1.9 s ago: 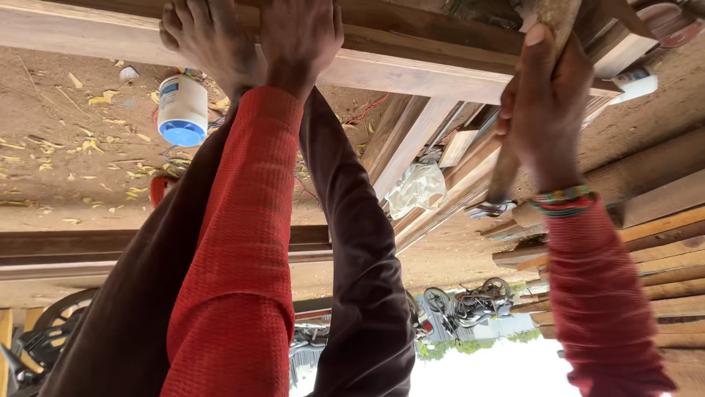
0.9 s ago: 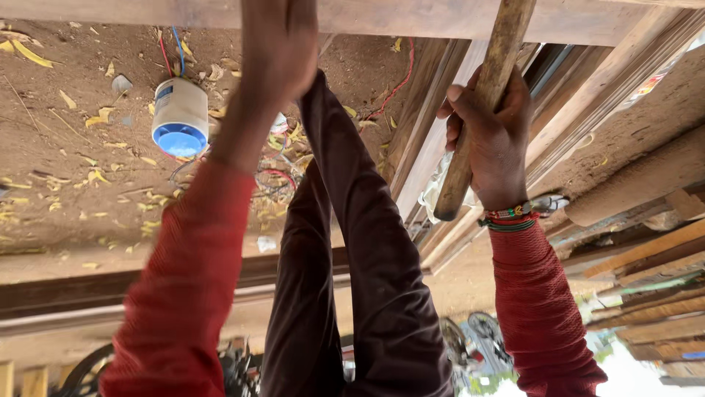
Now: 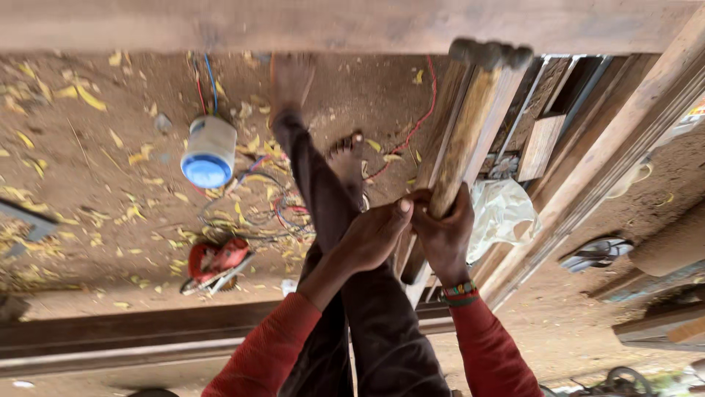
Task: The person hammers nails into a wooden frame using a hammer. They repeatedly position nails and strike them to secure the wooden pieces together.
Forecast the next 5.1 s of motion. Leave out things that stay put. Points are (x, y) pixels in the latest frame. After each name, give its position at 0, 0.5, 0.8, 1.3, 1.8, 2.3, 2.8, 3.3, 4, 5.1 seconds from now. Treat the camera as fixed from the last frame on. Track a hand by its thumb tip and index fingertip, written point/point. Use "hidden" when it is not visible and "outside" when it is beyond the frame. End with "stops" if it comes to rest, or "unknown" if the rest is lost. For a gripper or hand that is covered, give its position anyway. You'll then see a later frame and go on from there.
ball-peen hammer with wooden handle: (466, 132) (472, 155) (486, 159) (441, 157) (416, 115) (169, 93) outside (55, 163) (62, 156) outside
left hand: (406, 204)/(411, 218) (423, 186)/(416, 207) (396, 187)/(387, 204) (370, 179)/(374, 172) (179, 9)/(180, 4) outside outside outside outside (86, 18)/(101, 11)
right hand: (407, 201)/(422, 194) (411, 203)/(425, 200) (410, 195)/(426, 198) (385, 182)/(390, 188) (342, 155)/(359, 166) (113, 156)/(135, 166) outside outside/(8, 224) outside/(28, 204) outside

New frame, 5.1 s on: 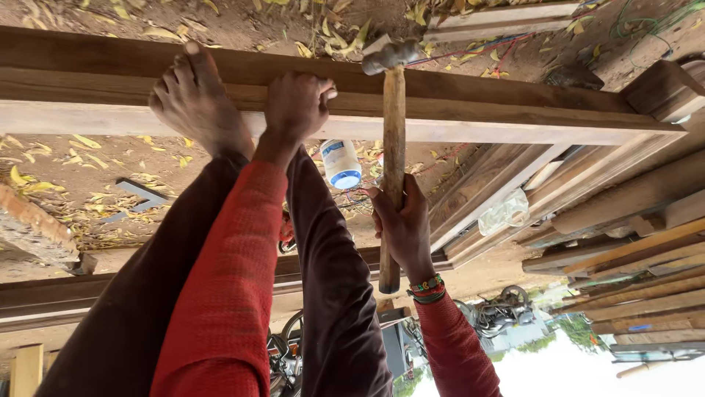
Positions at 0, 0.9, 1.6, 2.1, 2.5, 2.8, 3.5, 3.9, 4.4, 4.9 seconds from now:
ball-peen hammer with wooden handle: (393, 154) (397, 154) (384, 155) (421, 147) (391, 153) (384, 152) (382, 155) (378, 157) (403, 148) (432, 138)
left hand: (325, 91)/(334, 87) (325, 92)/(337, 88) (322, 96)/(337, 89) (323, 96)/(333, 92) (332, 99)/(340, 92) (327, 96)/(338, 92) (292, 88)/(295, 71) (283, 86)/(286, 83) stops
right hand: (371, 190)/(381, 197) (384, 191)/(396, 196) (384, 183)/(389, 192) (410, 175)/(415, 185) (388, 182)/(395, 189) (391, 178)/(399, 185) (388, 177)/(392, 183) (386, 184)/(393, 194) (391, 181)/(390, 190) (399, 177)/(390, 184)

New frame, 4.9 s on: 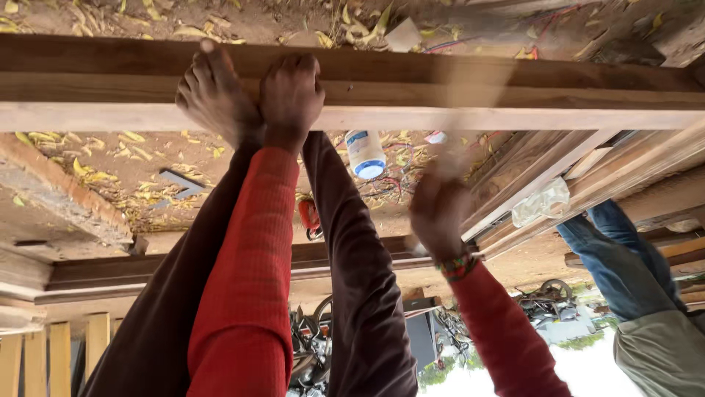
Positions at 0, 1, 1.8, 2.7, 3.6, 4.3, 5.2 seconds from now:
ball-peen hammer with wooden handle: (460, 127) (475, 93) (450, 79) (433, 104) (297, 208) (0, 212) (149, 145)
left hand: (310, 78)/(311, 70) (307, 66)/(309, 47) (309, 62)/(311, 43) (308, 59)/(307, 46) (258, 192)/(273, 192) outside/(38, 220) (5, 83)/(5, 82)
right hand: (425, 168)/(416, 175) (444, 150)/(440, 154) (437, 125)/(439, 144) (416, 129)/(425, 142) (254, 235)/(283, 221) outside/(29, 237) (111, 171)/(141, 177)

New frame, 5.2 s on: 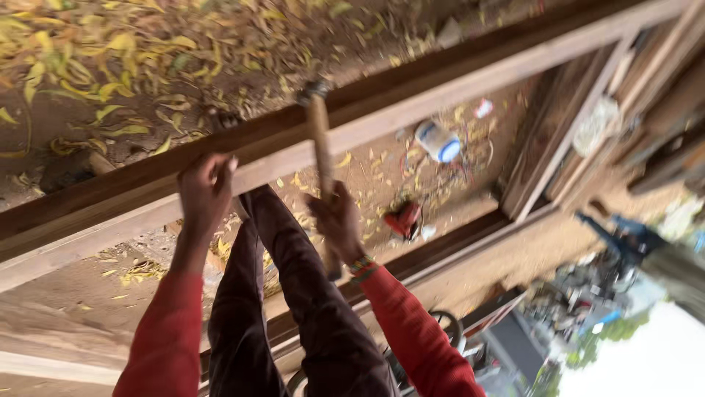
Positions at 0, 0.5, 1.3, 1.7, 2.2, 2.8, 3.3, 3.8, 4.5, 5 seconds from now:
ball-peen hammer with wooden handle: (324, 171) (374, 168) (362, 168) (350, 170) (311, 166) (301, 169) (295, 177) (303, 157) (299, 166) (307, 154)
left hand: (235, 160)/(233, 160) (256, 143)/(254, 126) (246, 134)/(244, 136) (244, 133)/(243, 133) (254, 145)/(254, 139) (245, 145)/(251, 138) (250, 147)/(256, 141) (253, 145)/(257, 141) (219, 147)/(199, 139) (214, 144)/(196, 134)
right hand: (306, 198)/(322, 198) (362, 194)/(372, 193) (350, 191)/(361, 195) (337, 194)/(345, 198) (304, 201)/(315, 205) (302, 204)/(315, 206) (302, 206)/(316, 209) (312, 190)/(324, 199) (308, 186)/(321, 196) (319, 174)/(329, 182)

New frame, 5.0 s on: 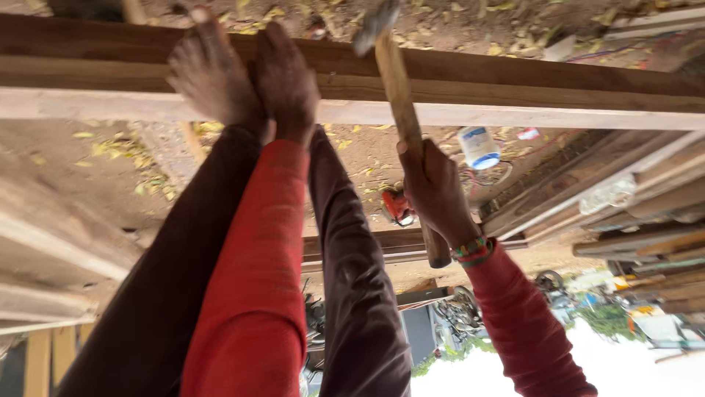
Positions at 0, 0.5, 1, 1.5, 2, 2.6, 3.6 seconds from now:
ball-peen hammer with wooden handle: (405, 119) (428, 100) (477, 88) (535, 84) (449, 100) (403, 96) (410, 117)
left hand: (289, 52)/(280, 33) (245, 37)/(231, 23) (213, 31)/(204, 30) (211, 33)/(204, 28) (212, 36)/(205, 27) (213, 27)/(200, 14) (291, 47)/(271, 13)
right hand: (411, 147)/(410, 157) (427, 138)/(424, 147) (436, 145)/(430, 155) (453, 138)/(453, 131) (428, 122)/(433, 119) (415, 113)/(414, 131) (405, 143)/(412, 162)

